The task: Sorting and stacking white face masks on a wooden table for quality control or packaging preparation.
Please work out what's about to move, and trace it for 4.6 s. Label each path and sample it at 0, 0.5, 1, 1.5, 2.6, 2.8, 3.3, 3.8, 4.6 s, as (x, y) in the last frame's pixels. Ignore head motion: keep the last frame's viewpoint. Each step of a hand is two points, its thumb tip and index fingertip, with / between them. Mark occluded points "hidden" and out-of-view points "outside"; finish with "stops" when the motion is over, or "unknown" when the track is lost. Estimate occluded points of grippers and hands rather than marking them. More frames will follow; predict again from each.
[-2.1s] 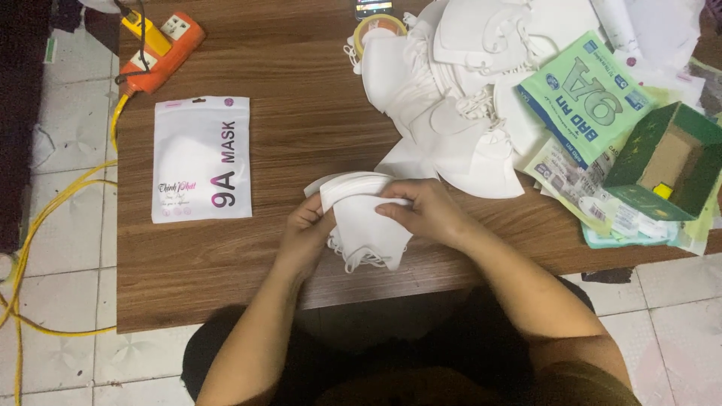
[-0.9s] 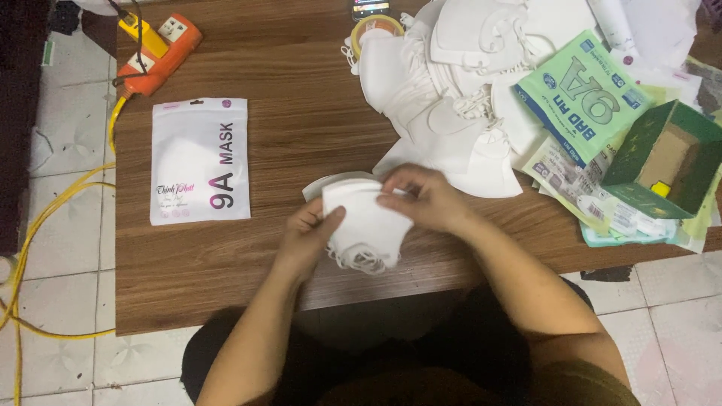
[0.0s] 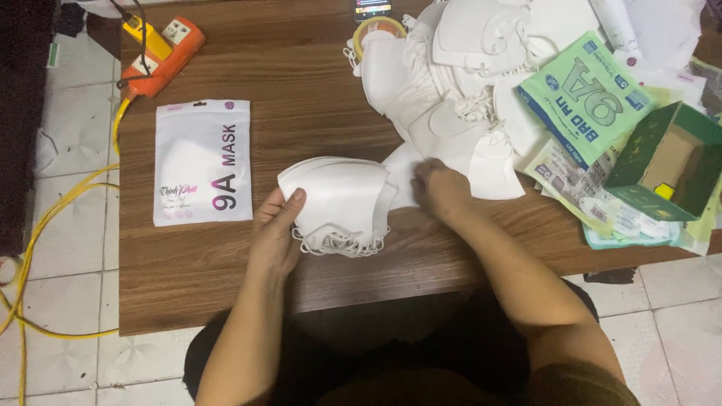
stack of white face masks: (337, 201) (344, 204) (346, 203) (348, 206) (359, 215) (360, 214) (362, 214) (346, 202) (356, 213)
white face mask: (404, 175) (408, 182) (414, 184) (400, 181) (369, 230) (370, 227) (367, 219) hidden hidden
white face mask: hidden hidden hidden hidden (447, 136) (447, 136) (447, 136) (447, 134) (369, 228)
left hand: (299, 193)/(302, 183) (307, 197)/(310, 184) (317, 196)/(316, 185) (324, 199)/(319, 185) (339, 211)/(342, 195) (336, 209)/(343, 195) (345, 214)/(340, 196) (323, 199)/(317, 184) (336, 210)/(332, 191)
right hand: (419, 183)/(417, 172) (420, 186)/(423, 167) (428, 176)/(432, 161) (416, 192)/(417, 164) (373, 215)/(380, 206) (373, 210)/(380, 205) (381, 195)/(390, 187) (440, 163)/(438, 150) (377, 205)/(377, 204)

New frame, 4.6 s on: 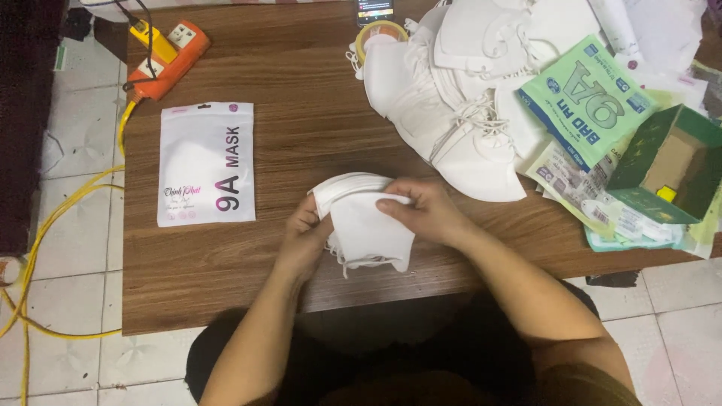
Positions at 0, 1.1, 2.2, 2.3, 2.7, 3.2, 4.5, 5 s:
stack of white face masks: (359, 214) (366, 221) (287, 177) (288, 177) (294, 178) (344, 200) (357, 205) (362, 212)
small stack of white face masks: hidden hidden (356, 217) (357, 216) (351, 223) (429, 172) (420, 177) (420, 177)
white face mask: hidden hidden hidden hidden hidden hidden (422, 165) (372, 215)
left hand: (338, 212)/(335, 193) (345, 223)/(335, 189) (263, 190)/(253, 173) (265, 189)/(255, 173) (268, 188)/(259, 172) (326, 199)/(324, 187) (344, 198)/(349, 195) (346, 205)/(350, 199)
right hand: (380, 207)/(379, 205) (375, 228)/(382, 183) (366, 218)/(373, 189) (364, 218)/(371, 191) (359, 226)/(356, 191) (445, 174)/(465, 126) (449, 154)/(450, 151) (386, 193)/(386, 184)

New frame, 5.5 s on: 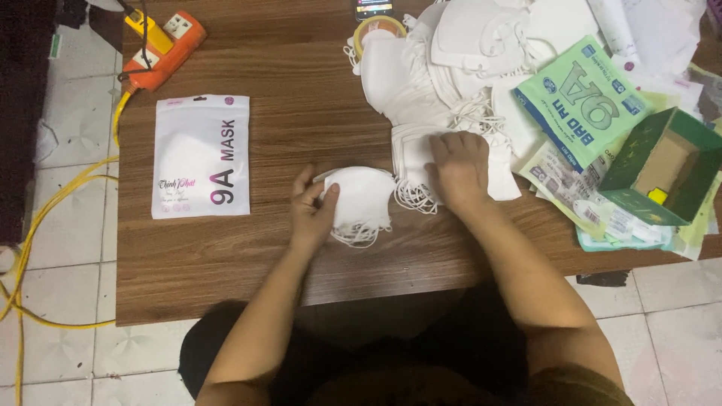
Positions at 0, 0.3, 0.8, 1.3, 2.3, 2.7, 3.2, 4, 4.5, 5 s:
white face mask: (422, 158) (423, 162) (386, 217) (383, 220) (360, 206) hidden hidden hidden hidden hidden
white face mask: hidden hidden hidden hidden (422, 159) (422, 159) (437, 144) (372, 217) (362, 209) hidden
left hand: (335, 185)/(335, 181) (329, 187)/(331, 176) (337, 189)/(349, 184) (348, 199)/(360, 190) (315, 184)/(330, 180) (318, 185)/(334, 183) (317, 184)/(331, 184) (337, 195)/(348, 189) (320, 186)/(332, 181) (319, 187)/(331, 182)
right hand: (429, 168)/(430, 140) (440, 147)/(437, 141) (388, 198)/(390, 188) (384, 198)/(386, 191) (440, 164)/(445, 144) (437, 154)/(437, 143) (455, 136)/(460, 123) (381, 199)/(382, 192) (436, 157)/(445, 131) (441, 160)/(444, 137)

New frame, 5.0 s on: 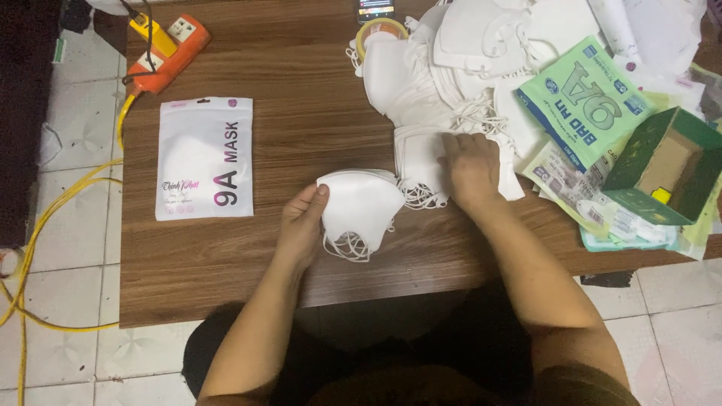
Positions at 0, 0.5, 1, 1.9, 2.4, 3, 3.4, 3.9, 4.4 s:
white face mask: (425, 158) (433, 159) (382, 206) (372, 214) (384, 217) (371, 220) hidden hidden hidden
left hand: (320, 189)/(332, 183) (316, 186)/(329, 182) (328, 191)/(338, 187) (332, 195)/(347, 192) (328, 191)/(340, 189) (344, 201)/(348, 192) (335, 195)/(340, 188) stops
right hand: (442, 161)/(445, 139) (458, 141)/(463, 131) (405, 178)/(409, 171) (391, 187)/(393, 183) (399, 186)/(401, 184) (392, 188)/(396, 177) (442, 166)/(452, 133) (441, 161)/(446, 146) (455, 140)/(454, 135)

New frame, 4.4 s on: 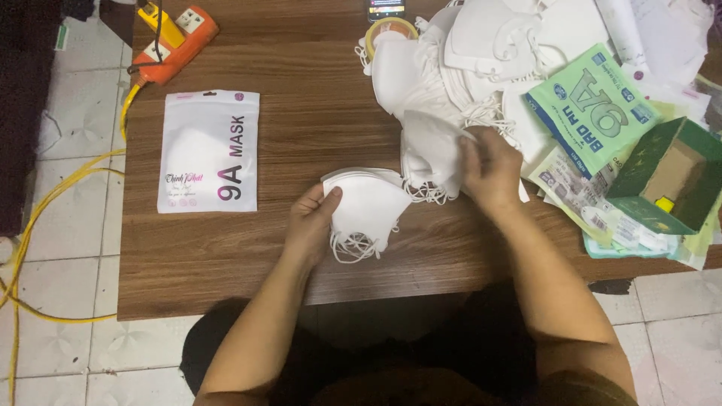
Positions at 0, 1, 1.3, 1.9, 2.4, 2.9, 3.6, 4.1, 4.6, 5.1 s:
white face mask: (434, 151) (371, 212) hidden hidden hidden hidden hidden hidden hidden hidden
white face mask: hidden hidden (431, 156) (431, 156) (435, 147) (376, 211) hidden hidden hidden hidden
white face mask: hidden hidden hidden hidden hidden hidden (432, 155) (428, 157) (385, 204) (373, 211)
right hand: (464, 140)/(463, 135) (401, 181)/(404, 172) (449, 160)/(461, 130) (456, 161)/(464, 145) (455, 145)/(464, 136) (396, 202)/(400, 195) (452, 161)/(464, 129) (451, 155)/(453, 146) (406, 190)/(412, 186) (391, 198)/(396, 196)

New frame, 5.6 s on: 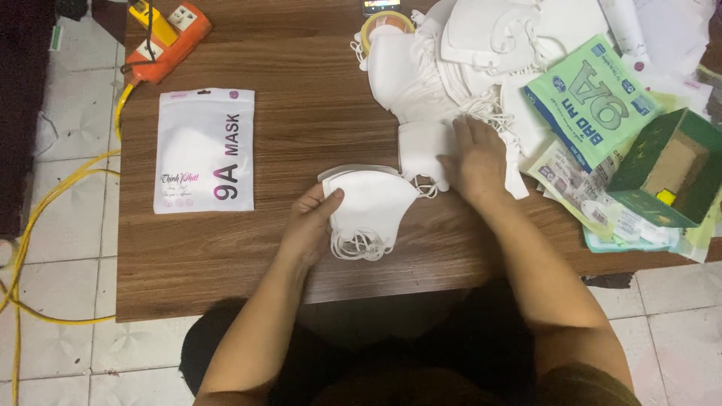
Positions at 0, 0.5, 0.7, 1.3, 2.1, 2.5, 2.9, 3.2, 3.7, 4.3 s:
white face mask: (425, 151) (424, 156) (424, 152) (381, 204) hidden hidden hidden hidden hidden hidden
white face mask: hidden hidden hidden hidden (423, 150) (423, 150) (425, 154) (427, 150) (396, 187) (370, 206)
right hand: (444, 159)/(457, 123) (444, 151)/(447, 136) (448, 143)/(452, 132) (400, 189)/(405, 185) (439, 157)/(452, 122) (440, 160)/(445, 124) (453, 144)/(450, 134) (457, 139)/(458, 131) (419, 163)/(423, 158) (433, 154)/(440, 132)

